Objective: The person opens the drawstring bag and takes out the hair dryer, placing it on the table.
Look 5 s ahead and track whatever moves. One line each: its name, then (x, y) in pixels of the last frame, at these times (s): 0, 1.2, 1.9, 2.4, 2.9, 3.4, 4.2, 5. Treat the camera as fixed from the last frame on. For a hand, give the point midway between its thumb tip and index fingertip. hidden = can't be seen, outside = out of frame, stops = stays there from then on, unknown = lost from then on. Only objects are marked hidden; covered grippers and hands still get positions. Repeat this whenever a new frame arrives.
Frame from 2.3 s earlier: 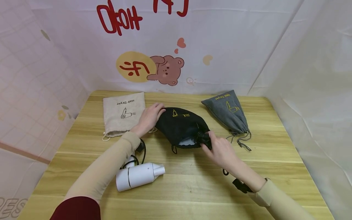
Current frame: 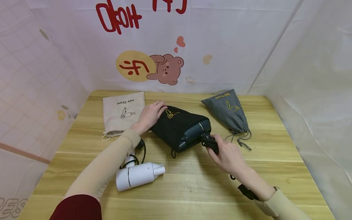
black drawstring bag: (175, 125) (178, 122) (177, 122) (181, 122) (180, 121) (181, 116) (180, 115) (178, 115)
dark teal hair dryer: (200, 134) (205, 129) (203, 133) (201, 136) (201, 137) (203, 132) (195, 132) (190, 144)
left hand: (167, 107) (159, 113) (161, 113) (161, 112) (160, 109) (159, 108) (164, 113) (163, 110)
right hand: (211, 143) (215, 139) (214, 144) (213, 146) (213, 150) (214, 144) (207, 145) (203, 156)

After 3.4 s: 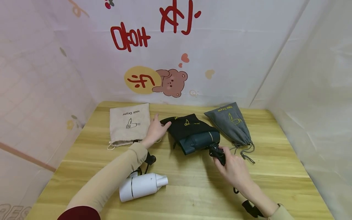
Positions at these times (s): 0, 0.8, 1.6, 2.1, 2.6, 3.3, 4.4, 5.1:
black drawstring bag: (185, 126) (184, 125) (182, 125) (183, 125) (180, 121) stops
dark teal hair dryer: (207, 142) (199, 142) (194, 153) (192, 153) (191, 151) (189, 150) (187, 151) (181, 148)
left hand: (164, 118) (168, 123) (167, 120) (176, 141) (174, 135) (174, 130) (173, 131) unknown
right hand: (218, 154) (211, 155) (207, 166) (206, 167) (202, 163) (199, 163) (195, 161) (231, 143)

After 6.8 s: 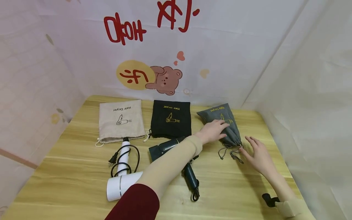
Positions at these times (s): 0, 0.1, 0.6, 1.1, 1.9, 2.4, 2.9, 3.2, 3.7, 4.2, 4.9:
gray drawstring bag: (222, 122) (222, 122) (222, 122) (222, 123) (221, 124) (217, 127) stops
left hand: (229, 130) (232, 133) (233, 135) (229, 133) (225, 126) (220, 129) (218, 134) (217, 138) (216, 138) (215, 135) (215, 133)
right hand: (245, 143) (245, 144) (243, 144) (241, 144) (233, 138) (227, 139) (225, 138) (223, 139) (221, 140) stops

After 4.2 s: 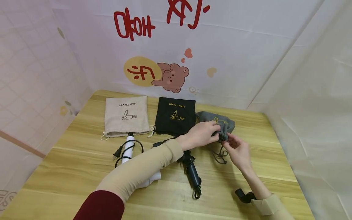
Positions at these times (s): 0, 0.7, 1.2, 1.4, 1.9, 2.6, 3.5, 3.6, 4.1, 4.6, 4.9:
left hand: (220, 135) (220, 133) (219, 131) (218, 129) (221, 128) (218, 125) (214, 120) (214, 119) (219, 126) (212, 120) (212, 117)
right hand: (225, 138) (225, 138) (224, 139) (224, 138) (225, 139) (229, 142) (233, 144) (233, 144) (232, 143) (235, 148) (236, 149)

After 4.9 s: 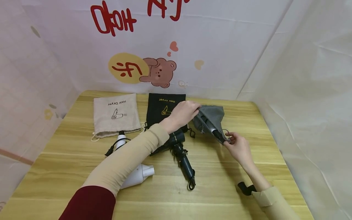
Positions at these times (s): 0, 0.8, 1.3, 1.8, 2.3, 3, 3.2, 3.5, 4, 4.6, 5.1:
gray drawstring bag: (210, 121) (212, 121) (212, 124) (212, 125) (212, 123) stops
left hand: (201, 110) (208, 113) (213, 118) (214, 118) (213, 119) (212, 122) (212, 121) (214, 122) (215, 125) stops
right hand: (227, 139) (231, 141) (226, 141) (224, 138) (213, 136) (212, 141) (211, 141) (211, 138) stops

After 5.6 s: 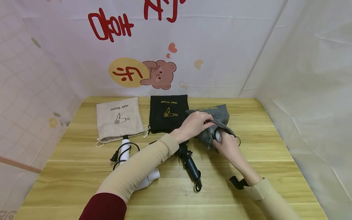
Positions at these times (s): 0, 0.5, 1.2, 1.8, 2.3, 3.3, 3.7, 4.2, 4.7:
gray drawstring bag: (217, 122) (214, 119) (217, 124) (216, 137) (213, 136) (216, 135) (215, 136) (208, 131) (211, 129)
white hair dryer with black cord: (218, 134) (216, 133) (218, 137) (222, 140) (218, 140) (228, 146) (228, 149) (219, 147) (214, 150)
left hand: (215, 125) (209, 119) (218, 127) (223, 132) (217, 127) (207, 118) (205, 118) (199, 112) (200, 109)
right hand: (217, 137) (220, 138) (221, 143) (220, 145) (222, 150) (228, 152) (228, 154) (225, 155) (232, 161)

